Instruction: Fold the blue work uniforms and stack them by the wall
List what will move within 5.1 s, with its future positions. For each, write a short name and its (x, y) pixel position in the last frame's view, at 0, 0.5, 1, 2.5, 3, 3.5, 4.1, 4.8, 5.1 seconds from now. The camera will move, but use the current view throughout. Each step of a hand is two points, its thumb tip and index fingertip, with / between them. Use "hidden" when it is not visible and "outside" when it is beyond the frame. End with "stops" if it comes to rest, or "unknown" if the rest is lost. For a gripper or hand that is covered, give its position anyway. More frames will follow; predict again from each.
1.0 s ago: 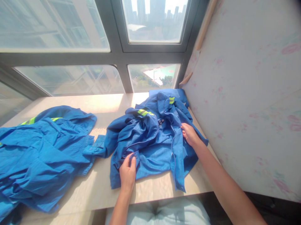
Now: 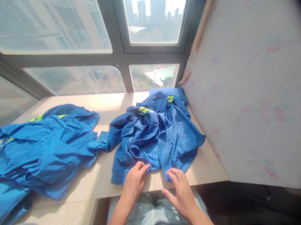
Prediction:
blue work jacket with reflective stripes: (159, 136) (159, 136) (160, 137) (160, 142) (160, 145) (158, 143) stops
left hand: (142, 172)/(151, 166) (147, 180)/(152, 178) (152, 181)/(155, 179) (156, 189)/(161, 183) (139, 111)/(139, 107) (145, 108)/(146, 108) (144, 99)/(144, 100) (149, 102)/(148, 101) (149, 104)/(148, 102)
right hand: (166, 188)/(166, 175) (163, 170)/(162, 170) (161, 176)/(158, 179) (164, 195)/(161, 197) (167, 110)/(169, 108) (165, 102)/(166, 101) (156, 103)/(153, 101) (152, 105)/(150, 105) (152, 105)/(150, 105)

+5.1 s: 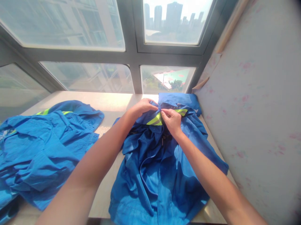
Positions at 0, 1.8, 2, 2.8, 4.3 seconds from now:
blue work jacket with reflective stripes: (163, 159) hidden (160, 151) (160, 153) (162, 153)
right hand: (162, 112)/(160, 111) (160, 153)/(157, 149) (151, 166)/(153, 154) (162, 166)/(157, 157) (212, 173)/(207, 163)

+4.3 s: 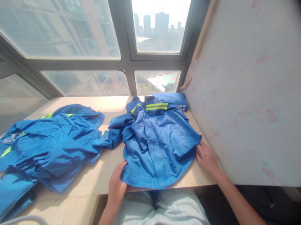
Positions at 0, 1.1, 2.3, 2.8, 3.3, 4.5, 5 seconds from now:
blue work jacket with reflective stripes: (158, 141) (154, 140) (157, 158) (145, 110) (126, 34) (150, 142) (147, 138)
right hand: (198, 152)/(194, 146) (212, 161)/(205, 152) (239, 139)/(226, 135) unknown

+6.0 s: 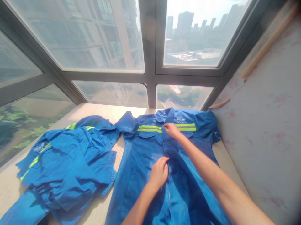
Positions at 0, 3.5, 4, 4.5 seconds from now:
left hand: (165, 166)/(170, 160) (121, 113)/(120, 112) (117, 129)/(121, 129) (115, 110)/(116, 108)
right hand: (165, 129)/(162, 129) (164, 147)/(161, 141) unknown

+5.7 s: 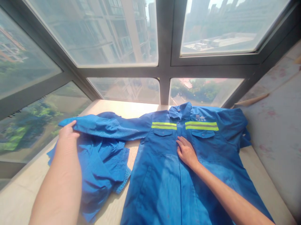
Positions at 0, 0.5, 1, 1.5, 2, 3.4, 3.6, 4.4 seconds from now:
blue work jacket with reflective stripes: (180, 162) (180, 162) (179, 163) (183, 164) (181, 168) (184, 178) (186, 179) (189, 185)
right hand: (180, 147)/(175, 141) (179, 147)/(175, 141) (180, 147)/(175, 141) (180, 147)/(175, 141) (180, 147)/(176, 141) outside/(158, 211) outside/(158, 222) outside

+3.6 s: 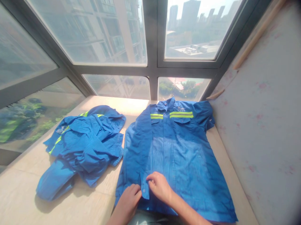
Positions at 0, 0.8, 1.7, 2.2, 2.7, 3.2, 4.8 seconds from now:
left hand: (137, 197)/(141, 199) (127, 203)/(134, 197) (126, 207)/(135, 204) (148, 189)/(150, 176) (146, 198)/(148, 188) (141, 195)/(148, 186) (151, 157)/(151, 148)
right hand: (152, 182)/(145, 181) (149, 188)/(144, 185) (158, 186)/(151, 182) (190, 171)/(186, 166) (195, 173)/(190, 169) (199, 173)/(194, 168) unknown

